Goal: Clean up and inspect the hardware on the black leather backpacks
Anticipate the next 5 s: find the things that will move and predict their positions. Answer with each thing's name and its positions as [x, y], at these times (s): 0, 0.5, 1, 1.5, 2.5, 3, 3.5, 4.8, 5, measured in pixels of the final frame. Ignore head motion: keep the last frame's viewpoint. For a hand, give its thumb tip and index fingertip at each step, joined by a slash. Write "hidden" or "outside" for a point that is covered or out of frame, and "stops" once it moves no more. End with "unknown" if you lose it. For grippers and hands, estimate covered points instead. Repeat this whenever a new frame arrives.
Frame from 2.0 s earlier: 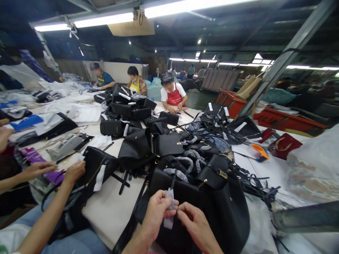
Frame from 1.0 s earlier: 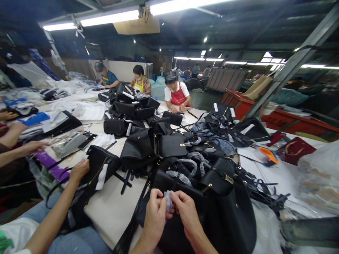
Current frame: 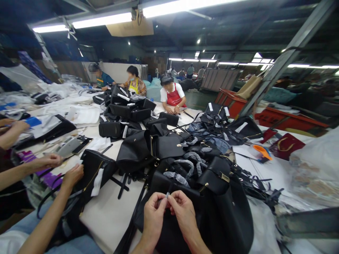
black leather backpack: [169, 215] [170, 217] [182, 219] [180, 213] [180, 212] [176, 216] [172, 221] stops
small translucent wrapping sheet: [168, 200] [169, 203] [173, 208] [175, 203] [175, 204] [175, 202] [170, 202] [168, 207] [169, 208]
piece of clear tape: hidden hidden hidden hidden hidden outside hidden [169, 205] [170, 204]
left hand: [168, 198]/[169, 202] [172, 200]/[172, 203] [175, 199]/[171, 197] [174, 196]/[174, 195] [176, 200]/[174, 198] [177, 199]/[174, 198] [172, 203]/[174, 207] [168, 207]/[171, 210] [169, 207]/[170, 212]
right hand: [167, 194]/[170, 202] [172, 198]/[169, 202] [214, 216]/[208, 209] outside outside outside unknown

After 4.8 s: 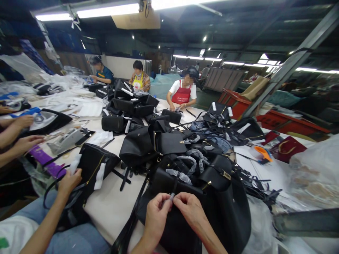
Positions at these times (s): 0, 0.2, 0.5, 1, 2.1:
right hand: [174, 198]/[175, 208] [176, 199]/[175, 208] [173, 196]/[172, 194] [170, 198]/[169, 203] [172, 195]/[170, 201]

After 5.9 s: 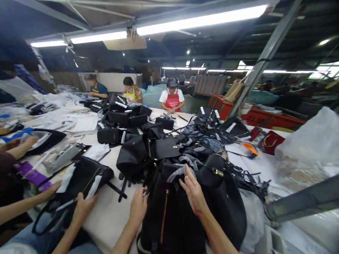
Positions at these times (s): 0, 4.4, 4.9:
black leather backpack: [171, 212] [165, 184] [165, 184]
right hand: [186, 175]/[186, 165] [246, 198]/[246, 199] [248, 199]/[248, 204]

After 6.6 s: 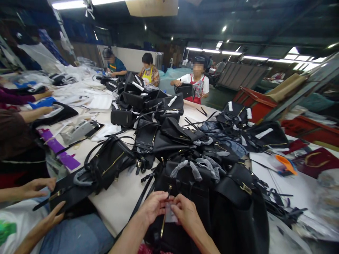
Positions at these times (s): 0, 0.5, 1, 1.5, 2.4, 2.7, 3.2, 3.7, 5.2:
black leather backpack: [181, 210] [183, 210] [183, 209] [183, 208] [183, 203] [182, 202] [182, 203] [183, 201] [183, 199]
small translucent wrapping sheet: [170, 212] [170, 208] [173, 203] [170, 201] [170, 196] [168, 196] [167, 196] [168, 194] hidden
left hand: [170, 195]/[167, 196] [172, 197]/[168, 200] [171, 196]/[167, 198] [172, 195]/[167, 199] [172, 192]/[166, 192] [171, 191]/[166, 189] [172, 190]/[169, 193] [172, 189]/[168, 191] [172, 188]/[175, 192]
right hand: [175, 208]/[175, 207] [175, 213]/[169, 205] [175, 198]/[174, 211] [171, 193]/[170, 204] [173, 190]/[170, 196] [172, 188]/[169, 195] [172, 188]/[170, 196] [172, 186]/[170, 194] [174, 179]/[174, 191]

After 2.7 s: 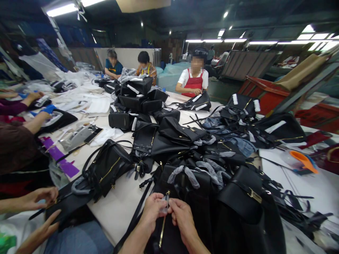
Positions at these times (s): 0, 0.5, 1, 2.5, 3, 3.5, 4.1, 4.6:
small translucent wrapping sheet: [165, 206] [164, 206] [165, 204] hidden [166, 200] [166, 201] [167, 204] [171, 200]
left hand: [168, 201]/[163, 198] [169, 199]/[166, 201] [169, 198]/[165, 200] [169, 197]/[172, 201] [169, 193]/[168, 200] [169, 194]/[168, 200] [172, 192]/[169, 201] [170, 193]/[169, 197]
right hand: [169, 197]/[166, 205] [168, 197]/[167, 206] [169, 195]/[167, 203] [171, 187]/[172, 200] [170, 190]/[170, 200] [169, 193]/[167, 200] [170, 191]/[169, 201] [173, 201]/[170, 208]

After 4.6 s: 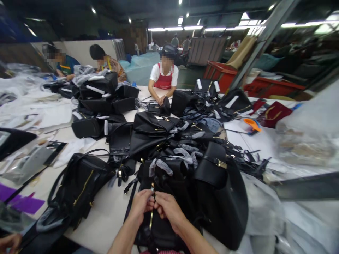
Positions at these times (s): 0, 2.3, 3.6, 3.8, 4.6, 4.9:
small translucent wrapping sheet: [153, 197] [145, 199] [146, 197] [147, 197] [148, 201] [147, 201]
piece of clear tape: hidden [158, 226] [146, 194] [147, 194] hidden hidden
left hand: [152, 190]/[152, 194] [148, 194]/[149, 199] [147, 196]/[147, 199] [146, 196]/[143, 189] [148, 193]/[149, 197] [147, 194]/[146, 197]
right hand: [153, 198]/[152, 205] [161, 233]/[170, 238] [148, 193]/[152, 199] [150, 193]/[153, 200] [152, 193]/[152, 202] [151, 193]/[151, 199]

